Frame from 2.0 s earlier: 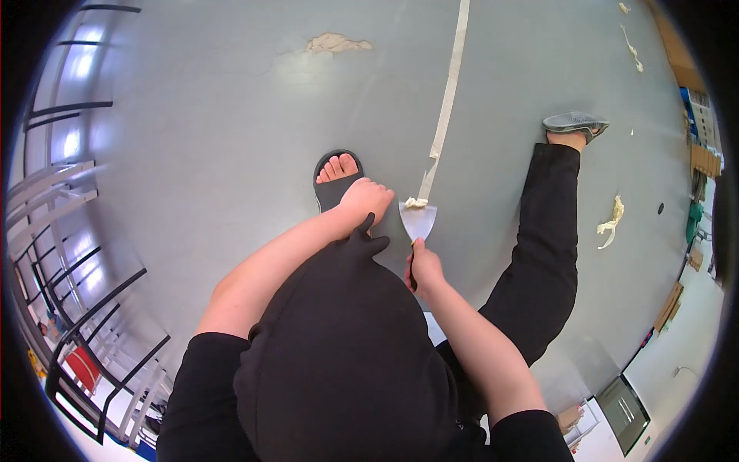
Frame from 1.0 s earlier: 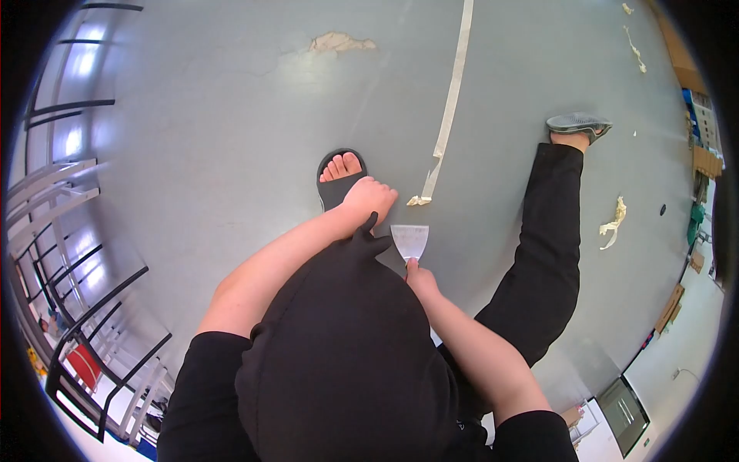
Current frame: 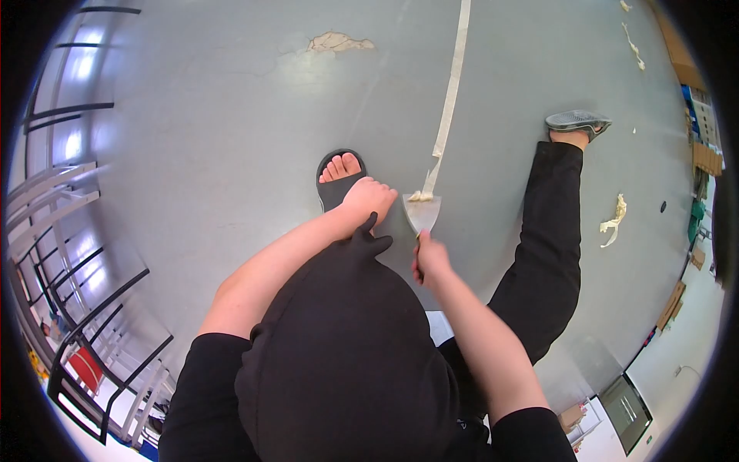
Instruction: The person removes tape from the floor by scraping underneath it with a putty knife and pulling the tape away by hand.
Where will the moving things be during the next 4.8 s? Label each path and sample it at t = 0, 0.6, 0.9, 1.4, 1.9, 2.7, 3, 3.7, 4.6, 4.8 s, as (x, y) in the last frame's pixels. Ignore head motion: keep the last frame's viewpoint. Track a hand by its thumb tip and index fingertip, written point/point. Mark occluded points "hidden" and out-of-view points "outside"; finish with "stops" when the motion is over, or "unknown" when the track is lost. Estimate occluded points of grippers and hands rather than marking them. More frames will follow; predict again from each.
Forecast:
putty knife with black handle: (421, 224) (422, 222) (416, 230) (409, 241) (432, 235) (434, 219) (424, 233) (416, 246) (430, 216) (424, 230)
left hand: (382, 205)/(382, 203) (382, 205)/(382, 202) (383, 205)/(381, 203) (381, 206)/(380, 203) (389, 207)/(382, 202) (410, 201)/(402, 197) (407, 204)/(397, 201) (403, 196)/(393, 194) stops
right hand: (420, 236)/(411, 259) (423, 230)/(413, 253) (419, 238)/(412, 263) (413, 243)/(405, 267) (433, 260)/(442, 255) (434, 262)/(443, 226) (420, 273)/(433, 237) (411, 270)/(425, 240) (419, 244)/(437, 218) (420, 252)/(435, 224)

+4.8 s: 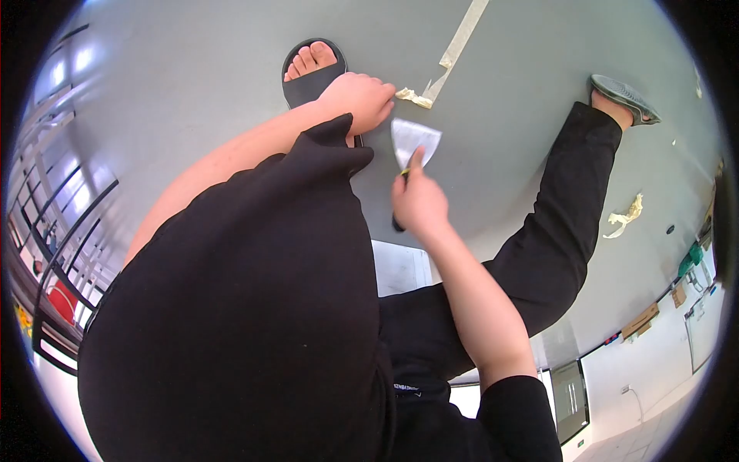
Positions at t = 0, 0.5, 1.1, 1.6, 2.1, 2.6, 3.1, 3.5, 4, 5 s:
putty knife with black handle: (411, 152) (402, 158) (419, 137) (396, 163) (413, 133) (422, 129) (416, 139) (416, 136) (392, 159) (423, 123)
right hand: (400, 179)/(427, 149) (395, 181)/(421, 151) (403, 165)/(430, 136) (390, 180)/(414, 147) (395, 166)/(417, 135) (409, 152)/(430, 123) (405, 162)/(426, 133) (404, 159)/(424, 132) (389, 170)/(407, 140) (408, 146)/(434, 116)

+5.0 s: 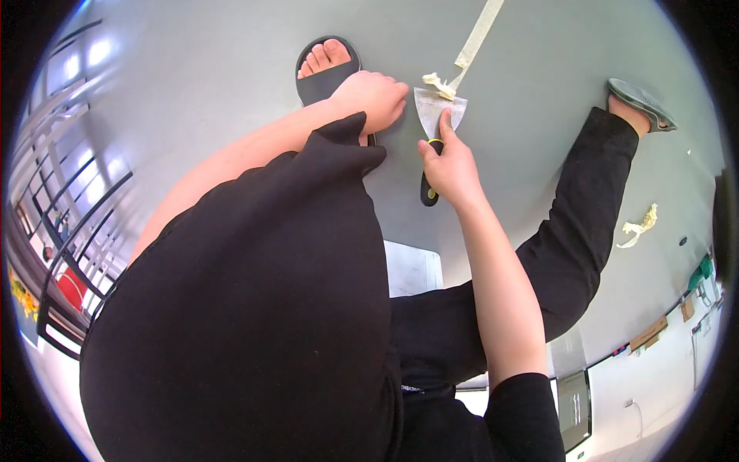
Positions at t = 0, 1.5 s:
putty knife with black handle: (438, 124) (424, 136)
right hand: (422, 146)/(449, 116) (413, 158)/(438, 129)

